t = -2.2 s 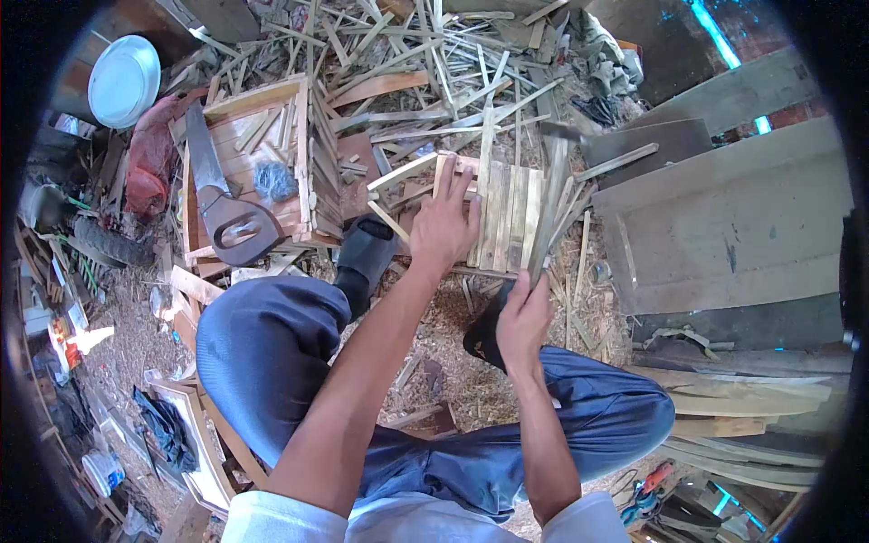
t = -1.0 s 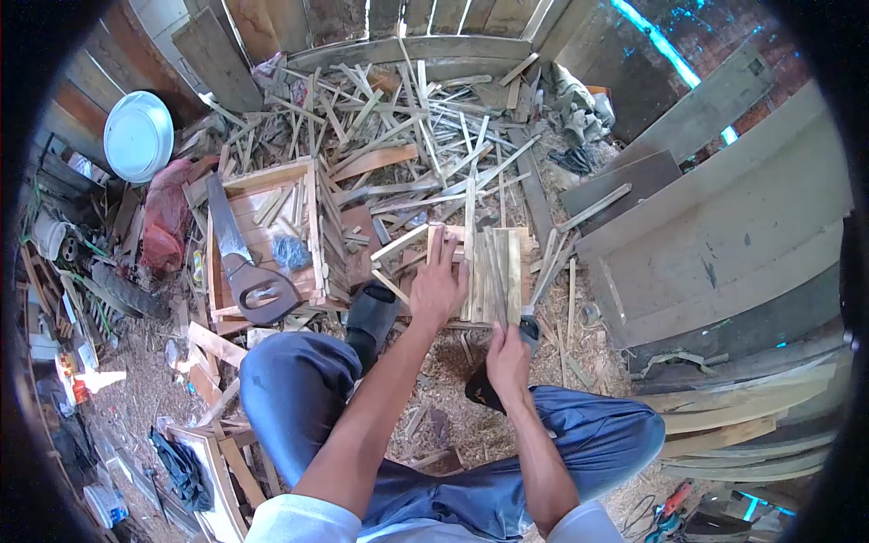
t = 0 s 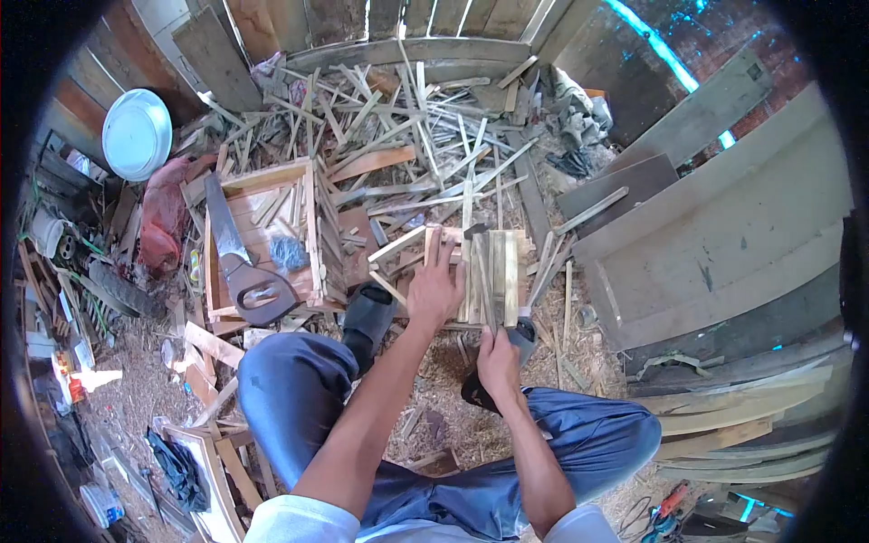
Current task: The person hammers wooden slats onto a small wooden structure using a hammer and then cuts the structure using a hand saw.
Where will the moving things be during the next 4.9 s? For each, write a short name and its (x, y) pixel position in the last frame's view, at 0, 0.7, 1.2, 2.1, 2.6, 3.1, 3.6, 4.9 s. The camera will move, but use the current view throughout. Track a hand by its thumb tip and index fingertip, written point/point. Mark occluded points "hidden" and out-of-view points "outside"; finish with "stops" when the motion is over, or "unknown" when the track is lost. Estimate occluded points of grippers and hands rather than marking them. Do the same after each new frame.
hammer with wooden handle: (485, 278) (492, 276) (549, 265) (525, 303) (600, 296) (572, 342) (608, 459) (608, 459)
small slatted wooden house structure: (462, 277) (462, 277) (462, 277) (462, 277) (462, 277) (473, 277) (488, 287) (476, 301)
left hand: (465, 264)/(452, 238) (463, 264)/(451, 234) (462, 264)/(450, 236) (464, 264)/(452, 236) (463, 265)/(450, 238) (479, 270)/(458, 243) (487, 279)/(468, 274) (244, 271)/(233, 278)
right hand: (488, 326)/(494, 335) (487, 323)/(493, 328) (496, 318)/(499, 325) (494, 322)/(499, 333) (522, 310)/(523, 316) (530, 338)/(535, 343) (522, 309)/(531, 300) (292, 314)/(273, 292)

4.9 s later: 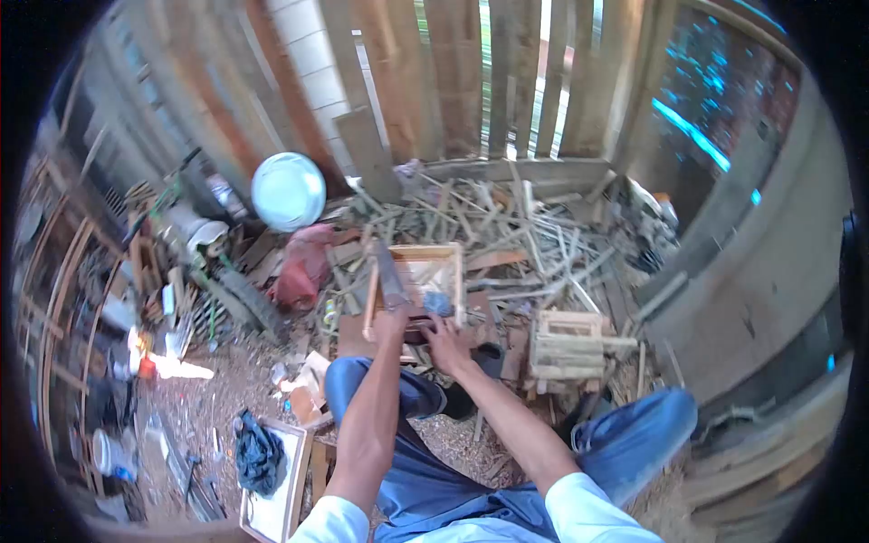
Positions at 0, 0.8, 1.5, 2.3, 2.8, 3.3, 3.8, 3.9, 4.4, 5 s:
hand saw with brown handle: (395, 292) (637, 345) (621, 382) (610, 365) (636, 358) (624, 380) (620, 382) (621, 374) (608, 373) (622, 371)
left hand: (401, 309)/(386, 315) (595, 337)/(585, 316) (565, 399)/(591, 350) (575, 380)/(575, 327) (582, 378)/(580, 327) (568, 395)/(588, 345) (565, 386)/(581, 335) (566, 384)/(581, 332) (570, 391)/(591, 346) (571, 393)/(596, 363)
right hand: (435, 343)/(425, 324) (626, 368)/(628, 375) (611, 399)/(605, 413) (604, 392)/(599, 414) (633, 397)/(622, 412) (622, 413)/(615, 427) (618, 415)/(605, 433) (613, 409)/(602, 426) (597, 405)/(594, 419) (617, 400)/(608, 412)

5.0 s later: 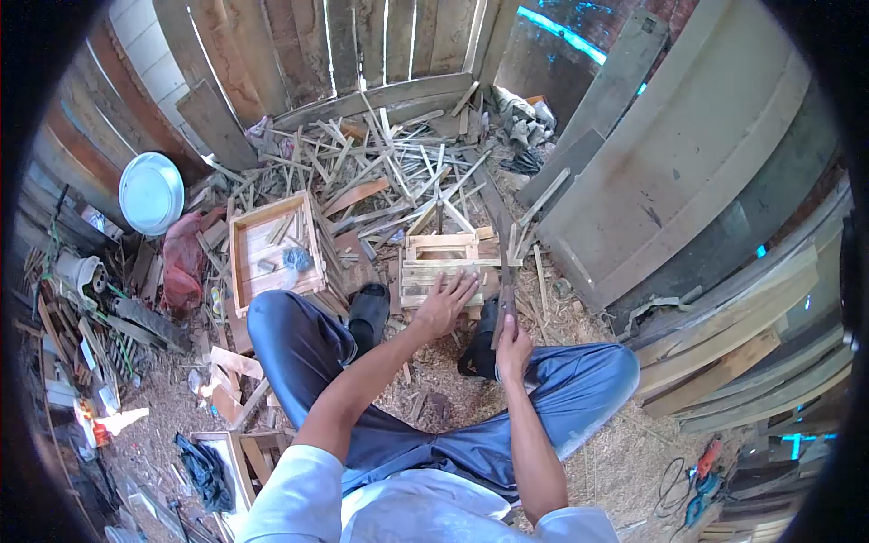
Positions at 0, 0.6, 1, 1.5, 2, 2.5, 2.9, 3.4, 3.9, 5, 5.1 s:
hand saw with brown handle: (506, 282) (500, 280) (495, 277) (482, 281) (468, 274) (460, 287) (460, 283) (459, 269) (461, 262) stops
small slatted wooden house structure: (441, 273) (442, 261) (419, 250) stops
left hand: (460, 315)/(478, 279) (448, 289)/(462, 245) (420, 273)/(442, 236) (432, 285)/(443, 237) (459, 255)/(446, 231) (455, 245)/(443, 239) stops
right hand: (511, 314)/(507, 327) (512, 316)/(505, 334) (506, 317)/(498, 326) (489, 315)/(487, 328) (469, 309)/(466, 322) (455, 326)/(455, 333) (457, 322)/(454, 329) (458, 295)/(457, 300) (459, 289)/(458, 304) (462, 293)/(457, 316) (463, 293)/(458, 316)

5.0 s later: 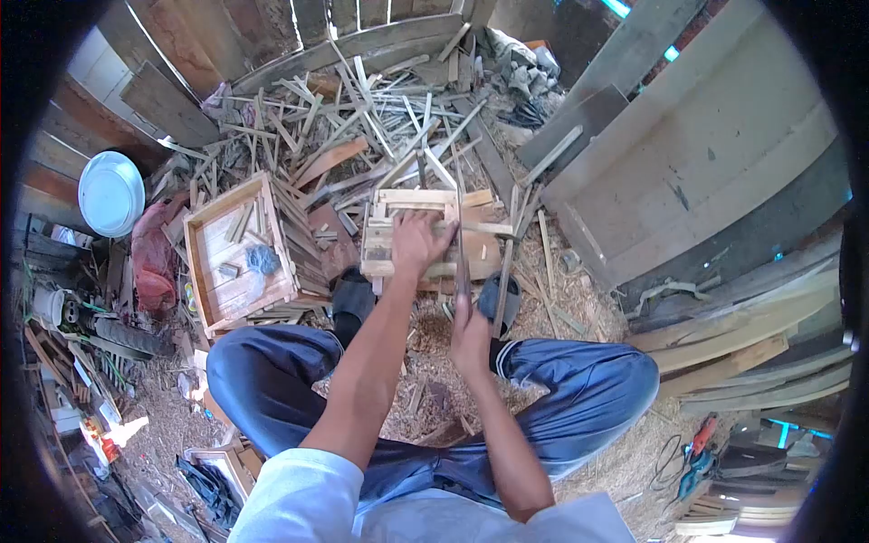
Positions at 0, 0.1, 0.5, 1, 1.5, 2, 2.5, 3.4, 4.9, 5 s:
hand saw with brown handle: (462, 250) (462, 250) (459, 249) (460, 285) (462, 279) (460, 250) (459, 312) (459, 260) (461, 259) (461, 295)
right hand: (464, 295)/(458, 318) (466, 294)/(459, 318) (463, 290)/(457, 312) (460, 333)/(454, 345) (465, 324)/(459, 323) (459, 300)/(457, 312) (459, 336)/(456, 335) (457, 300)/(459, 303) (461, 294)/(461, 302) (462, 334)/(460, 337)

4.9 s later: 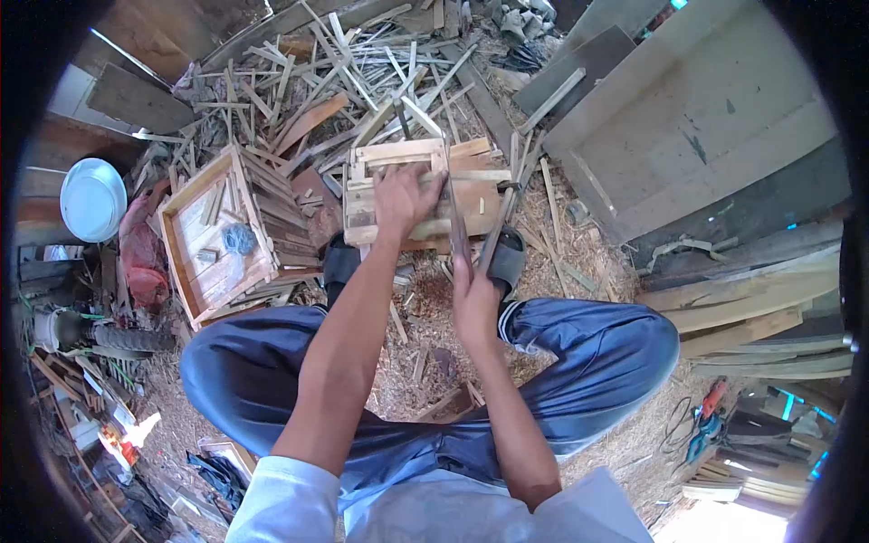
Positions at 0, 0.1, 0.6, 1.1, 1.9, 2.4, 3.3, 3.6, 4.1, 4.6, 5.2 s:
hand saw with brown handle: (456, 217) (458, 258) (457, 228) (453, 225) (470, 248) (522, 237) (524, 325) (518, 317) (461, 281) (445, 278) (435, 297)
small slatted wooden house structure: (396, 191) (397, 192) (398, 192) (396, 192) (400, 186) (400, 188) (409, 220) (406, 246) (357, 247) (346, 240) (344, 250)
left hand: (446, 174)/(423, 167) (444, 169)/(423, 162) (448, 173)/(427, 167) (442, 172)/(423, 165) (443, 162)/(422, 157) (448, 182)/(424, 160) (390, 234)/(426, 168) (388, 244)/(429, 176) (345, 220)/(375, 175) (325, 203)/(343, 164) (373, 209)/(365, 182)
right hand: (458, 257)/(459, 265) (462, 304)/(460, 305) (461, 270)/(462, 274) (454, 268)/(459, 269) (478, 292)/(477, 310) (526, 325)/(526, 329) (513, 397)/(516, 397) (510, 386)/(515, 389) (472, 358)/(477, 355) (457, 350)/(465, 360) (444, 375)/(455, 381)

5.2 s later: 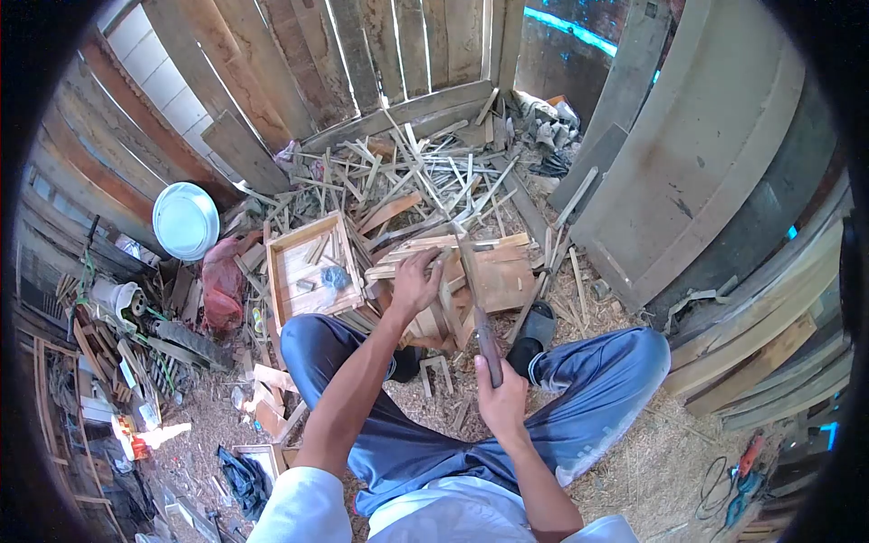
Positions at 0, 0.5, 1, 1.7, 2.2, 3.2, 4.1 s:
hand saw with brown handle: (477, 304) (482, 304) (476, 318) (492, 335) (516, 304) (496, 254) (495, 255)
small slatted wooden house structure: (418, 288) (433, 286) (422, 297) (436, 281) (449, 263) (463, 275) (462, 275)
left hand: (441, 260)/(436, 245) (461, 251)/(454, 244) (425, 247)/(427, 250) (457, 249)/(449, 264) (475, 245)/(468, 257) (484, 260)/(481, 267) (485, 260)/(481, 267)
right hand: (479, 357)/(487, 372) (486, 349)/(492, 367) (483, 361)/(490, 379) (496, 379)/(500, 392) (516, 351)/(513, 363) (502, 266)/(514, 296) (504, 260)/(513, 283)

